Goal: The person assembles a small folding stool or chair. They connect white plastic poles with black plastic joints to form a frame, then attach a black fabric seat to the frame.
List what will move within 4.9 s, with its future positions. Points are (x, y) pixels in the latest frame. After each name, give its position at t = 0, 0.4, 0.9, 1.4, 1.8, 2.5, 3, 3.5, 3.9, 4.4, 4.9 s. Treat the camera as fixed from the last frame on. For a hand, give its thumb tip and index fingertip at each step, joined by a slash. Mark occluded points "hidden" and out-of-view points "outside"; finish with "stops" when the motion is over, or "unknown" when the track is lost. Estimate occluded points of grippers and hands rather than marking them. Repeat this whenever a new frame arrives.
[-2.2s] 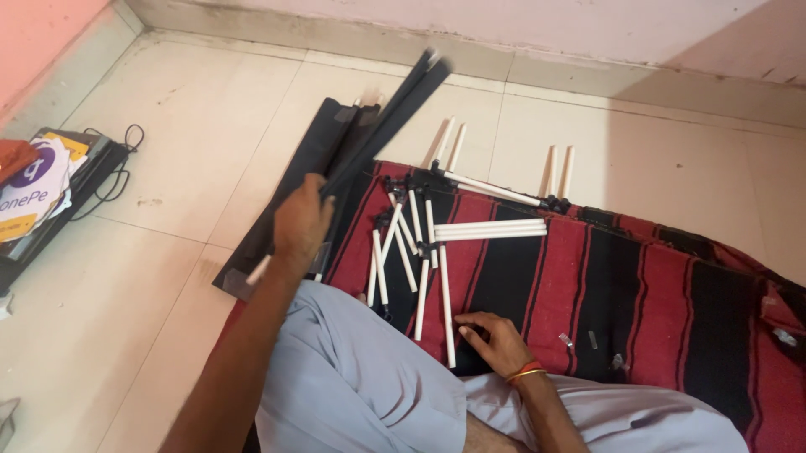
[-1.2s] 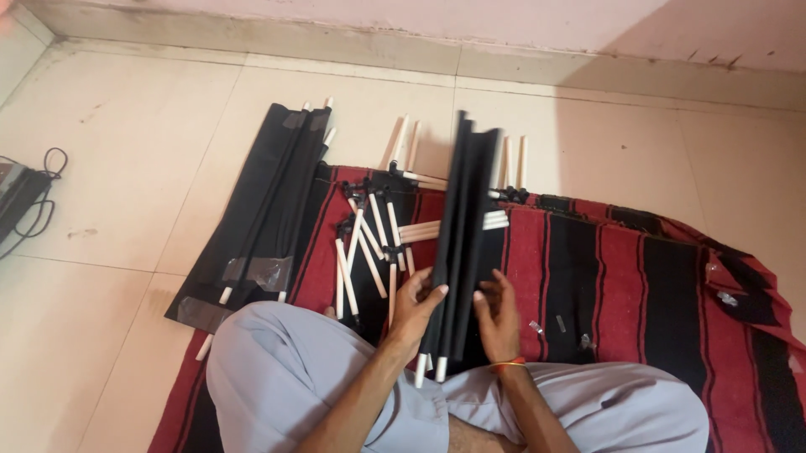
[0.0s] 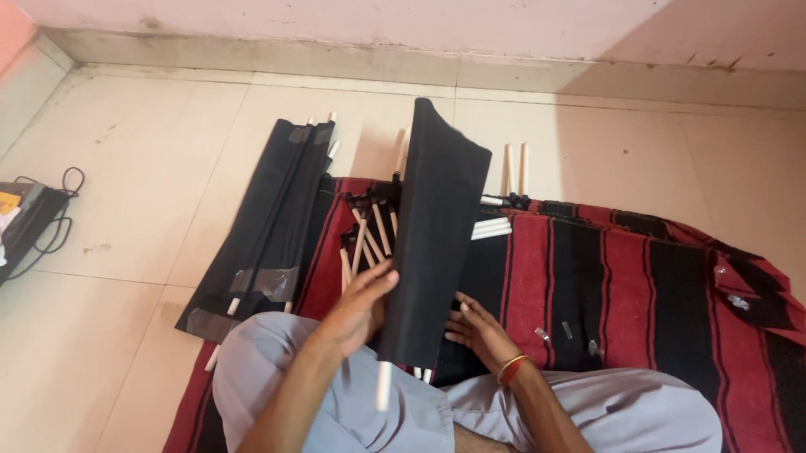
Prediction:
black fabric panel with two white poles: (433, 233) (439, 247) (487, 205) (594, 145) (581, 188) (584, 184) (583, 182) (583, 132) (541, 54) (505, 52) (511, 61)
left hand: (392, 275)/(403, 262) (382, 275)/(390, 259) (401, 267)/(406, 245) (438, 259)/(441, 240) (442, 271)/(442, 252) (443, 270)/(443, 255) (444, 267)/(444, 251) (425, 236)/(424, 221) (416, 130)/(406, 114) (410, 111)/(400, 97) (413, 115)/(403, 103)
right hand: (463, 305)/(454, 296) (506, 291)/(480, 292) (553, 283)/(556, 266) (600, 278)/(614, 265) (586, 286)/(611, 266) (577, 286)/(593, 267) (575, 283)/(588, 269) (574, 257)/(584, 245) (577, 151)/(586, 143) (548, 130)/(557, 123) (546, 135)/(553, 124)

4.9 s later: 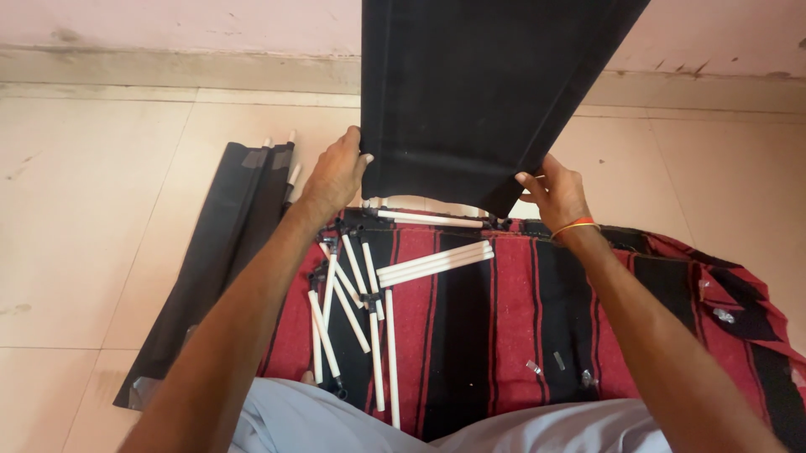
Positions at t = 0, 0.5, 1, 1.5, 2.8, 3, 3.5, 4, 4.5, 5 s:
black fabric panel with two white poles: (476, 94) (483, 99) (488, 98) (492, 99) (492, 89) (499, 89) (550, 147) (587, 108) (583, 126) (529, 136)
white pole frame with black joints: (431, 219) (431, 219) (431, 219) (431, 219) (444, 235) (441, 235) (445, 232) (459, 242) (491, 291) (484, 301)
left hand: (369, 156)/(356, 143) (369, 161)/(358, 149) (369, 163)/(357, 152) (369, 166)/(358, 152) (376, 195)/(369, 173) (377, 198)/(369, 174) (380, 225)/(373, 213) (381, 220)/(389, 199) (421, 220)/(408, 202) (408, 187)/(400, 177)
right hand: (520, 173)/(526, 160) (518, 178)/(523, 162) (513, 180)/(523, 163) (510, 187)/(522, 177) (525, 200)/(539, 186) (525, 205)/(538, 191) (533, 225)/(547, 236) (558, 228)/(577, 240) (615, 241)/(626, 222) (608, 210)/(605, 199)

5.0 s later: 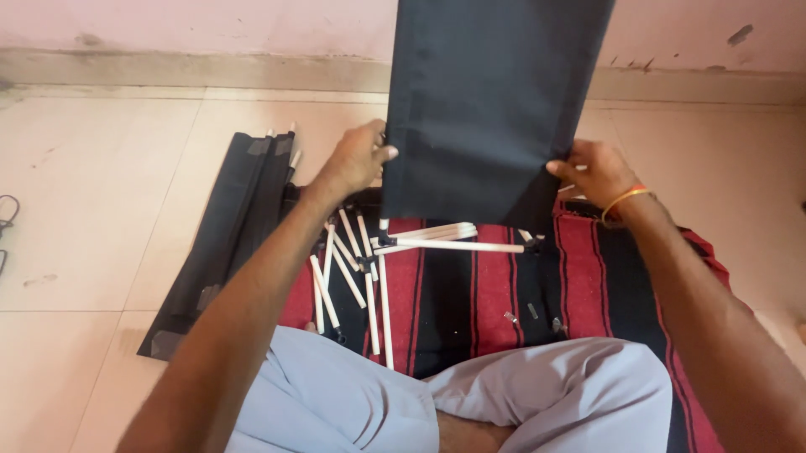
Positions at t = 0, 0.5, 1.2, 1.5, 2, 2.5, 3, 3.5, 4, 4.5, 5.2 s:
black fabric panel with two white poles: (489, 107) (468, 104) (455, 109) (457, 110) (468, 113) (474, 112) (465, 103) (479, 70) (497, 70) (479, 98) (470, 91)
white pole frame with black joints: (458, 245) (450, 235) (440, 220) (437, 207) (432, 211) (431, 212) (434, 215) (437, 215) (440, 215) (435, 214) (433, 213)
left hand: (395, 149)/(389, 142) (379, 138)/(375, 128) (379, 136)/(376, 127) (379, 132)/(375, 122) (375, 168)/(368, 154) (376, 184)/(371, 165) (377, 166)/(368, 152) (379, 129)/(367, 113) (385, 138)/(375, 121) (381, 191)/(375, 176) (381, 186)/(378, 175)
right hand: (552, 165)/(551, 159) (536, 148)/(536, 146) (513, 145)/(514, 143) (511, 141)/(514, 136) (503, 178)/(514, 170) (498, 188)/(512, 179) (503, 174)/(513, 167) (534, 136)/(540, 118) (537, 147)/(544, 135) (506, 207)/(514, 199) (501, 201)/(504, 195)

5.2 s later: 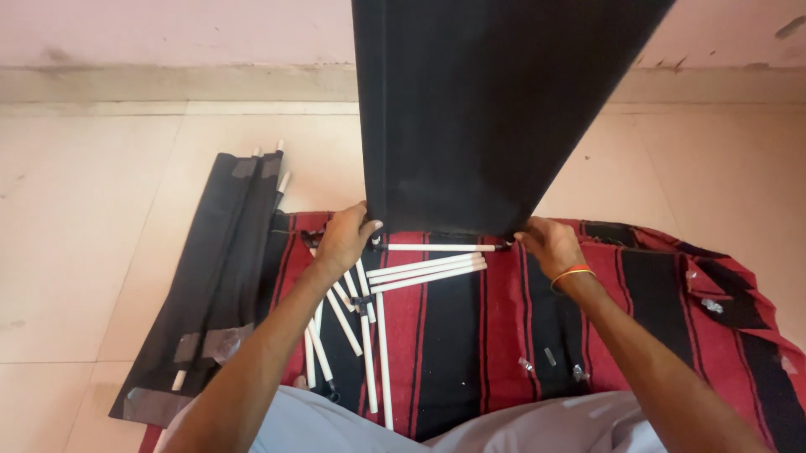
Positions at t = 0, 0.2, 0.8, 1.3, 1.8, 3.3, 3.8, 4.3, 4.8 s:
black fabric panel with two white poles: (481, 107) (479, 105) (478, 97) (480, 102) (484, 109) (492, 98) (506, 100) (500, 108) (505, 112)
left hand: (379, 220)/(376, 207) (378, 216)/(371, 207) (377, 221)/(360, 198) (375, 221)/(369, 207) (378, 217)/(367, 210) (377, 214)/(372, 205) (389, 214)/(387, 208) (395, 215)/(391, 208) (397, 218)/(397, 228)
right hand: (519, 232)/(522, 224) (524, 226)/(530, 220) (519, 239)/(521, 226) (523, 237)/(520, 229) (521, 226)/(524, 242) (518, 231)/(519, 214) (505, 228)/(504, 236) (504, 232)/(516, 243) (503, 236)/(518, 248)

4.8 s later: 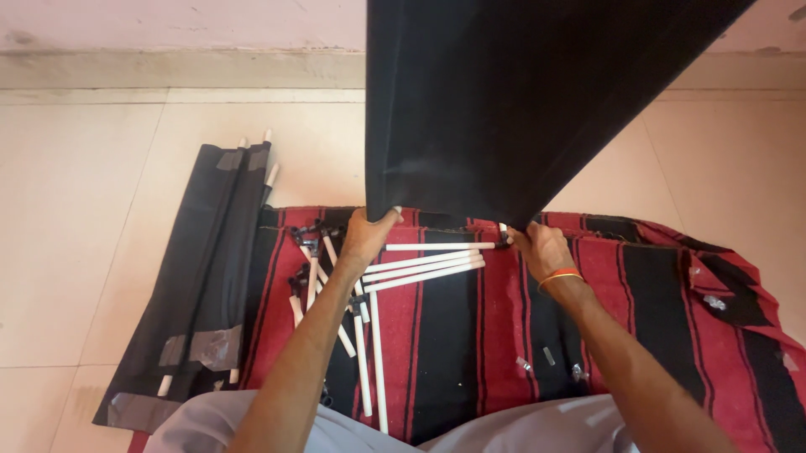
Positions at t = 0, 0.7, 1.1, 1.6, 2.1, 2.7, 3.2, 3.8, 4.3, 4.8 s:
black fabric panel with two white poles: (514, 98) (507, 105) (506, 109) (508, 108) (506, 114) (505, 111) (503, 110) (509, 111) (491, 115) (494, 115)
left hand: (398, 211)/(398, 221) (398, 212)/(395, 204) (397, 212)/(392, 204) (398, 220)/(387, 198) (397, 218)/(392, 207) (397, 220)/(393, 207) (401, 208)/(389, 190) (400, 216)/(392, 199) (379, 241)/(378, 229) (379, 241)/(374, 233)

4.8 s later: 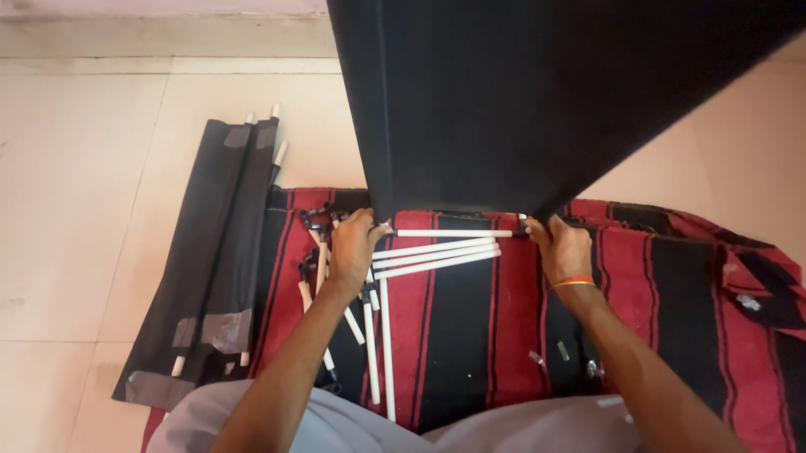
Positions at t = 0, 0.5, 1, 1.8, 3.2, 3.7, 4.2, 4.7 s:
black fabric panel with two white poles: (516, 94) (542, 77) (553, 49) (569, 41) (440, 253) (418, 242) (416, 251) (421, 249)
white pole frame with black joints: (453, 233) (455, 234) (465, 240) (454, 242) (228, 235) (192, 242) stops
left hand: (387, 226)/(382, 218) (386, 228)/(378, 214) (398, 207)/(392, 181) (368, 158)/(364, 138) (285, 293)/(230, 273) (232, 293)/(198, 262) (242, 283)/(204, 257) (237, 282)/(204, 256)
right hand: (530, 219)/(544, 234) (531, 223)/(546, 240) (547, 214)/(567, 191) (583, 211)/(593, 212) (405, 380)/(384, 373) (534, 256)/(534, 252) (553, 217)/(553, 211) (576, 190)/(570, 180)

